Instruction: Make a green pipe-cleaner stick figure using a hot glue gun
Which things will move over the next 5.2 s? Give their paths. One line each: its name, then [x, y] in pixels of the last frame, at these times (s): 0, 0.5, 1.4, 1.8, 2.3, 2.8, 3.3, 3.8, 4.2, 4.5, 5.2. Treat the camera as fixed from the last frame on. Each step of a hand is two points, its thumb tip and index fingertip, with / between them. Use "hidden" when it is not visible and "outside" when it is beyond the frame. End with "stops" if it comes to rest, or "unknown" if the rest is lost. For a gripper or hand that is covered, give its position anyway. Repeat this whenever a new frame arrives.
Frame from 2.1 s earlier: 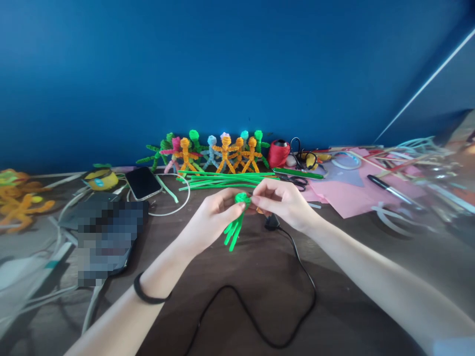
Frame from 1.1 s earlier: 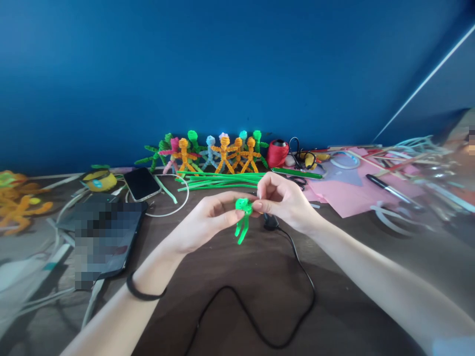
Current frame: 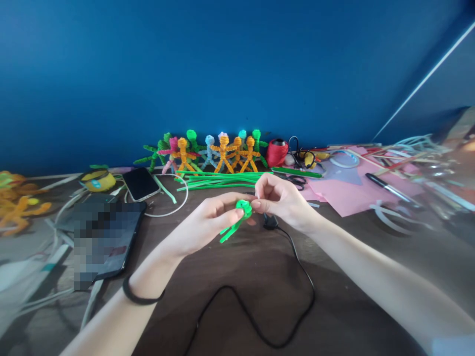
green pipe-cleaner figure with coiled head: [241, 214] [232, 206] [216, 192] [217, 193] stops
black hot glue gun: [269, 220] [269, 220] [260, 181] [271, 163] [261, 181] [259, 180] [260, 178] stops
left hand: [246, 211]/[257, 198] [234, 203]/[241, 196] [208, 192]/[212, 173] [213, 196]/[218, 180] [212, 198]/[217, 182] [211, 199]/[214, 184] [211, 198]/[211, 183] [211, 200]/[211, 182] [211, 199]/[210, 182] [210, 200]/[210, 183] [210, 198]/[206, 184]
right hand: [248, 208]/[260, 199] [256, 180]/[264, 189] [256, 185]/[262, 183] [272, 176]/[268, 175] [267, 200]/[261, 190] [263, 200]/[259, 184] [260, 199]/[258, 178] [259, 198]/[257, 175] [259, 199]/[256, 175] [260, 199]/[255, 175] [259, 195]/[259, 179]

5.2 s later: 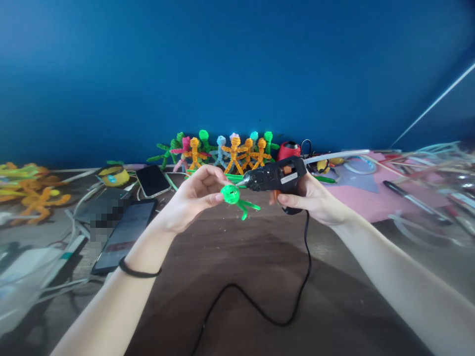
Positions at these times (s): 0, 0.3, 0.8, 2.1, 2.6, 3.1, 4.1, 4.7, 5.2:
green pipe-cleaner figure with coiled head: [234, 197] [234, 197] [232, 195] [259, 205] stops
black hot glue gun: [281, 177] [288, 165] [277, 198] hidden hidden hidden hidden hidden hidden
left hand: [226, 198]/[223, 183] [226, 198]/[222, 181] [225, 196]/[220, 181] [251, 205]/[246, 192] [253, 209]/[244, 195] [255, 210]/[246, 197] [256, 209]/[245, 196] [257, 210]/[244, 197] [257, 213]/[242, 199]
right hand: [277, 197]/[276, 181] [280, 178]/[281, 174] [270, 201]/[281, 209] [258, 216]/[255, 194] [260, 217]/[257, 200] [259, 217]/[258, 200] [262, 212]/[264, 203] stops

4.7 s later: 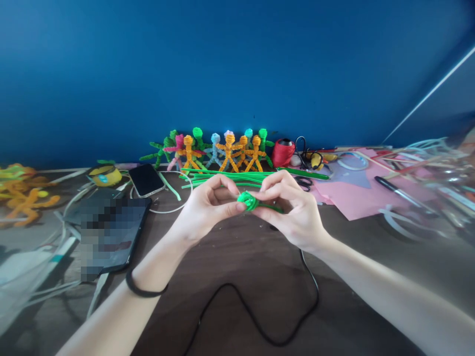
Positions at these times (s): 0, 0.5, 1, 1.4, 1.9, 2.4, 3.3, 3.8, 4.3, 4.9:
left hand: [248, 209]/[235, 195] [248, 212]/[233, 197] [251, 212]/[234, 197] [252, 213]/[233, 198] [253, 211]/[234, 198] [253, 210]/[236, 197] [257, 207]/[241, 198] [252, 204]/[244, 196] [257, 204]/[243, 199] [257, 205]/[241, 199]

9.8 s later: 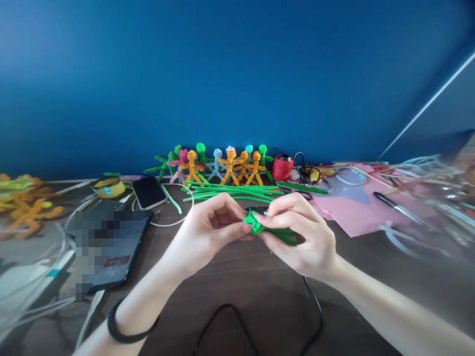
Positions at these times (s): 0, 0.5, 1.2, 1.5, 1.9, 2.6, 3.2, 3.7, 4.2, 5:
right hand: [264, 227]/[260, 229] [266, 228]/[263, 232] [270, 233]/[269, 235] [269, 236]/[268, 238] [267, 235]/[266, 237] [265, 231]/[262, 229] [265, 232]/[265, 225] [266, 233]/[264, 229] [267, 236]/[264, 232] [267, 236]/[265, 233]

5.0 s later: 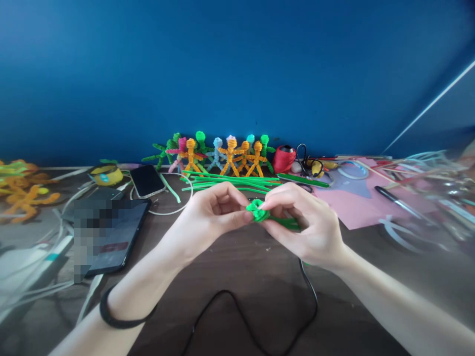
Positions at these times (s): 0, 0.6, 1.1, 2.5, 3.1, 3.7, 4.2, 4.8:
right hand: [265, 220]/[263, 216] [263, 222]/[262, 218] [264, 222]/[260, 218] [259, 223]/[271, 224] stops

